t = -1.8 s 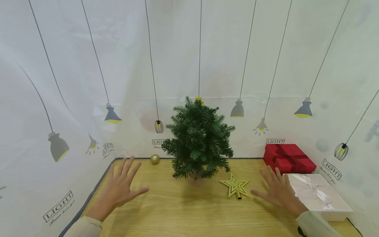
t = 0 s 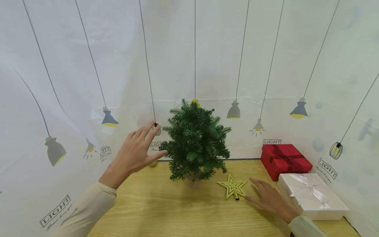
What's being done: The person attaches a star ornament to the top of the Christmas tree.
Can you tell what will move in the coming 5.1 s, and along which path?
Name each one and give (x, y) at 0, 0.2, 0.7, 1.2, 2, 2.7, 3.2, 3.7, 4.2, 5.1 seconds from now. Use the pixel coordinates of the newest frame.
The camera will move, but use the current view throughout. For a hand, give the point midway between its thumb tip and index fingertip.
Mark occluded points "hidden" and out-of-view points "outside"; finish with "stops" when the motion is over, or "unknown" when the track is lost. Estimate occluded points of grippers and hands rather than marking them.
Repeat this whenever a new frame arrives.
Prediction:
gold star tree topper: (232, 187) (232, 187) (232, 187) (232, 187) (232, 187) (231, 187) (231, 186) (236, 179) (242, 167) (253, 134)
left hand: (165, 138) (170, 134) (177, 124) (185, 115) (188, 116) (190, 118) (190, 119) unknown
right hand: (245, 184) (244, 184) (243, 185) (242, 185) (241, 186) (240, 183) (239, 187) (241, 183) (250, 168) (261, 137)

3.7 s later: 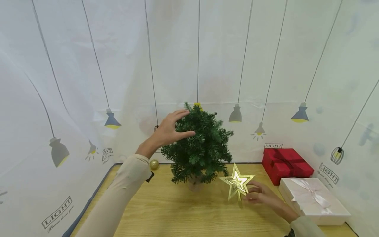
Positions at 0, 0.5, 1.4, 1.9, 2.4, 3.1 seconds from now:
gold star tree topper: (237, 182) (244, 170) (255, 137) (251, 122) (246, 110) (234, 100)
right hand: (243, 186) (251, 171) (263, 141) (260, 126) (254, 115) (245, 104)

